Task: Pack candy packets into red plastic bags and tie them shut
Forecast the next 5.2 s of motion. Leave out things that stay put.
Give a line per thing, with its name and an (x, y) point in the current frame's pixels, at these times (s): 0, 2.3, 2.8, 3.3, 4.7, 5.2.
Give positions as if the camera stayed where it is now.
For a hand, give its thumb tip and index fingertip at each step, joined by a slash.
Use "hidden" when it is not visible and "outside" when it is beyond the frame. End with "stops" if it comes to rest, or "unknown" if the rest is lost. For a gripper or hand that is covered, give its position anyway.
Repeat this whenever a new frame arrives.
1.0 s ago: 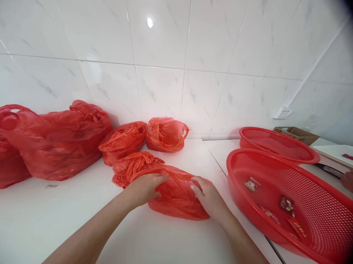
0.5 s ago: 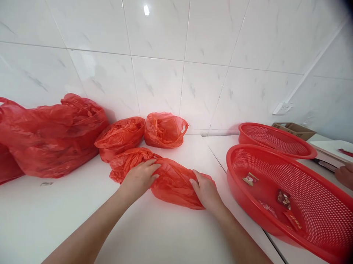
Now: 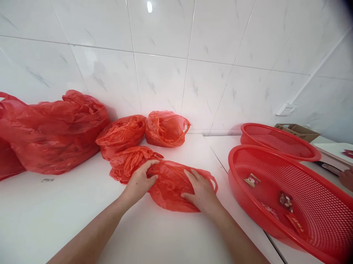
red plastic bag: (174, 187) (187, 191) (188, 189) (187, 189) (184, 182) (185, 183)
red and white candy packet: (252, 180) (252, 180) (253, 173) (255, 165) (182, 181) (182, 181)
left hand: (157, 173)/(159, 161) (163, 191)/(159, 175) (161, 188)/(155, 171) stops

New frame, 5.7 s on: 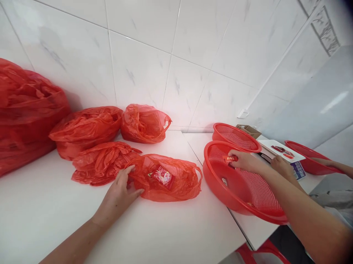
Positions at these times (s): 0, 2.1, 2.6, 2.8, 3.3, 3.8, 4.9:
red plastic bag: (165, 178) (164, 179) (165, 179) (166, 179) (166, 180) (159, 182) (163, 179)
dark brown candy packet: (234, 158) (153, 173) stops
red and orange candy packet: (229, 158) (164, 179) stops
pinkish red candy packet: (225, 182) hidden hidden hidden (223, 158) (172, 182) (172, 182)
left hand: (141, 186)/(134, 167) (141, 186)/(133, 166) (141, 187)/(135, 166) (141, 187)/(135, 166) (140, 184)/(133, 165) (137, 186)/(131, 164) (141, 168)/(134, 148)

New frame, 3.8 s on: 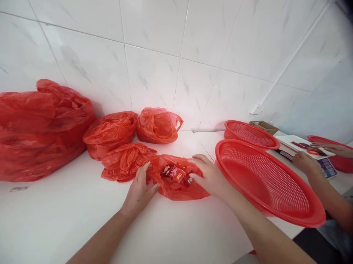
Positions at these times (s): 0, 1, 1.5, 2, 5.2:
red plastic bag: (178, 178) (181, 176) (188, 156) (186, 155) (178, 167)
left hand: (158, 182)/(151, 162) (160, 165)/(153, 147) (148, 135)/(144, 117) (182, 120)/(174, 101) (163, 158)/(162, 157)
right hand: (194, 175)/(187, 164) (204, 166)/(202, 166) (232, 138)/(228, 134) (225, 145)/(225, 147) unknown

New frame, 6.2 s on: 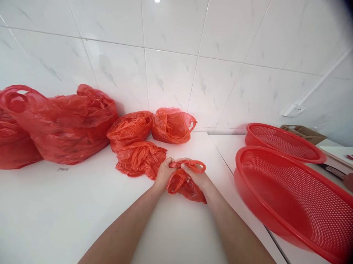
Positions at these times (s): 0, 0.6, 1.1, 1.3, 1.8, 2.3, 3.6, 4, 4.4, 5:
red plastic bag: (185, 182) (187, 183) (187, 182) (187, 182) (186, 180) (192, 182) (192, 172) stops
left hand: (181, 165)/(178, 162) (183, 166)/(184, 158) (181, 164)/(184, 169) (180, 163)/(183, 165) (179, 161)/(182, 161) (185, 174)/(194, 172) (175, 162)/(175, 165) (177, 163)/(176, 164) (179, 164)/(175, 171) (183, 173)/(178, 158)
right hand: (182, 163)/(177, 161) (183, 163)/(179, 164) (186, 168)/(179, 161) (186, 168)/(179, 160) (184, 170)/(181, 157) (191, 168)/(186, 162) (211, 158)/(210, 156) (212, 156)/(209, 156) (210, 159)/(207, 157) (216, 156)/(212, 158)

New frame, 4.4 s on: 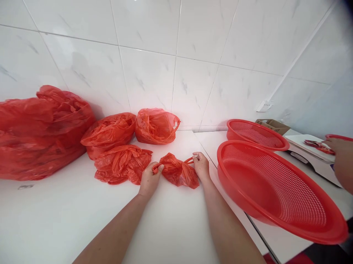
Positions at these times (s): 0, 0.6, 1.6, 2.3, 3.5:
red plastic bag: (179, 172) (179, 171) (184, 180) outside outside
bunch of crumpled red bags: (121, 164) (121, 164) (121, 164) (121, 164) (131, 166)
left hand: (163, 165)/(160, 173) (168, 173)/(163, 159) (166, 178)/(178, 172) outside (121, 154)/(126, 150)
right hand: (195, 157)/(192, 155) (199, 154)/(196, 156) (195, 154)/(193, 157) (193, 156)/(192, 160) (164, 171)/(162, 174)

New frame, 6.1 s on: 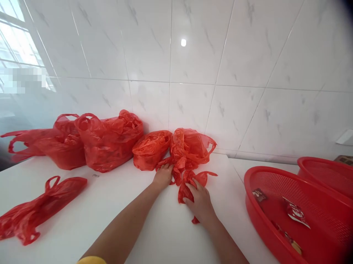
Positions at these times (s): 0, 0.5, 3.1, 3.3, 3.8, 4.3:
bunch of crumpled red bags: (174, 166) (176, 155) (176, 161) stops
small red plastic bag: (193, 186) (192, 183) (209, 220) (192, 198) (199, 203) (196, 198)
left hand: (172, 173)/(174, 165) (175, 155)/(173, 152) (198, 206)/(197, 193) (172, 179)/(173, 177) (184, 206)/(186, 177) (187, 184)/(188, 187)
right hand: (186, 198)/(187, 183) (192, 192)/(187, 182) (202, 194)/(202, 190) (215, 197)/(214, 190) (218, 194)/(215, 192) (207, 203)/(200, 196)

